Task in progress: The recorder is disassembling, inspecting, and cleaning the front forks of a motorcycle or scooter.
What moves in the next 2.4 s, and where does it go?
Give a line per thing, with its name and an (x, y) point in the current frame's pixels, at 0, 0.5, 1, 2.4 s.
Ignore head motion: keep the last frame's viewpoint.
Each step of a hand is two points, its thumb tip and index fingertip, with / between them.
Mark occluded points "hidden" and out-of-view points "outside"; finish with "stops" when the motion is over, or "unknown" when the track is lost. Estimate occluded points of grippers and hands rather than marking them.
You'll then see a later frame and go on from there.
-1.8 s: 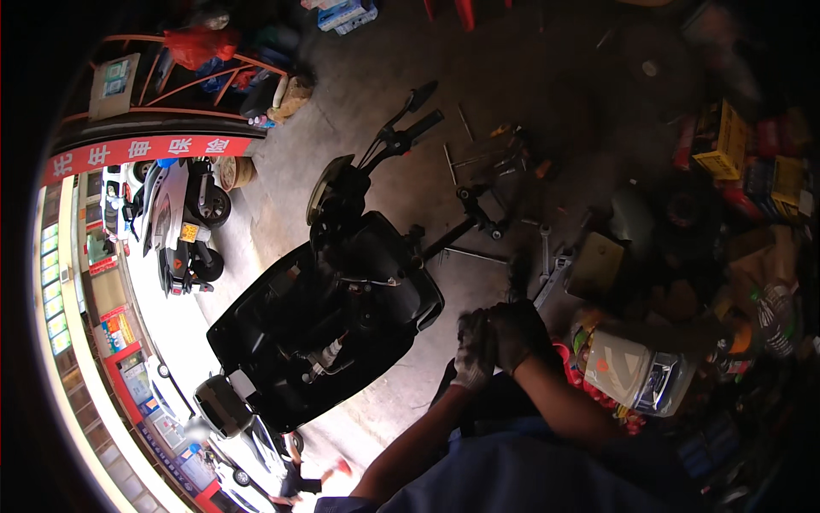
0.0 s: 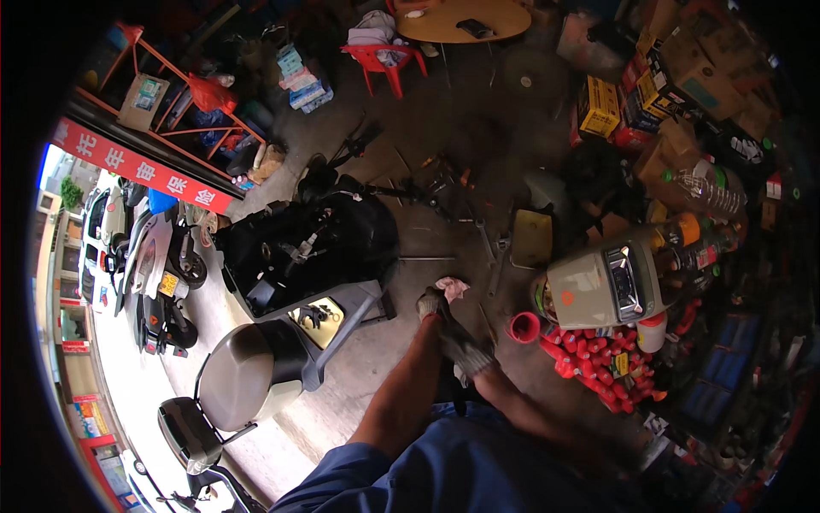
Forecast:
dark grey work glove: (461, 344) (470, 327) (481, 355) (519, 303)
grey work glove: (430, 305) (447, 325) (462, 348) (508, 310)
left hand: (433, 288)/(437, 293) (470, 313)/(461, 309) (486, 339)/(487, 329) (419, 363)/(423, 355)
right hand: (456, 365)/(450, 345) (465, 344)/(473, 333) (481, 326)/(477, 326) (522, 316)/(528, 315)

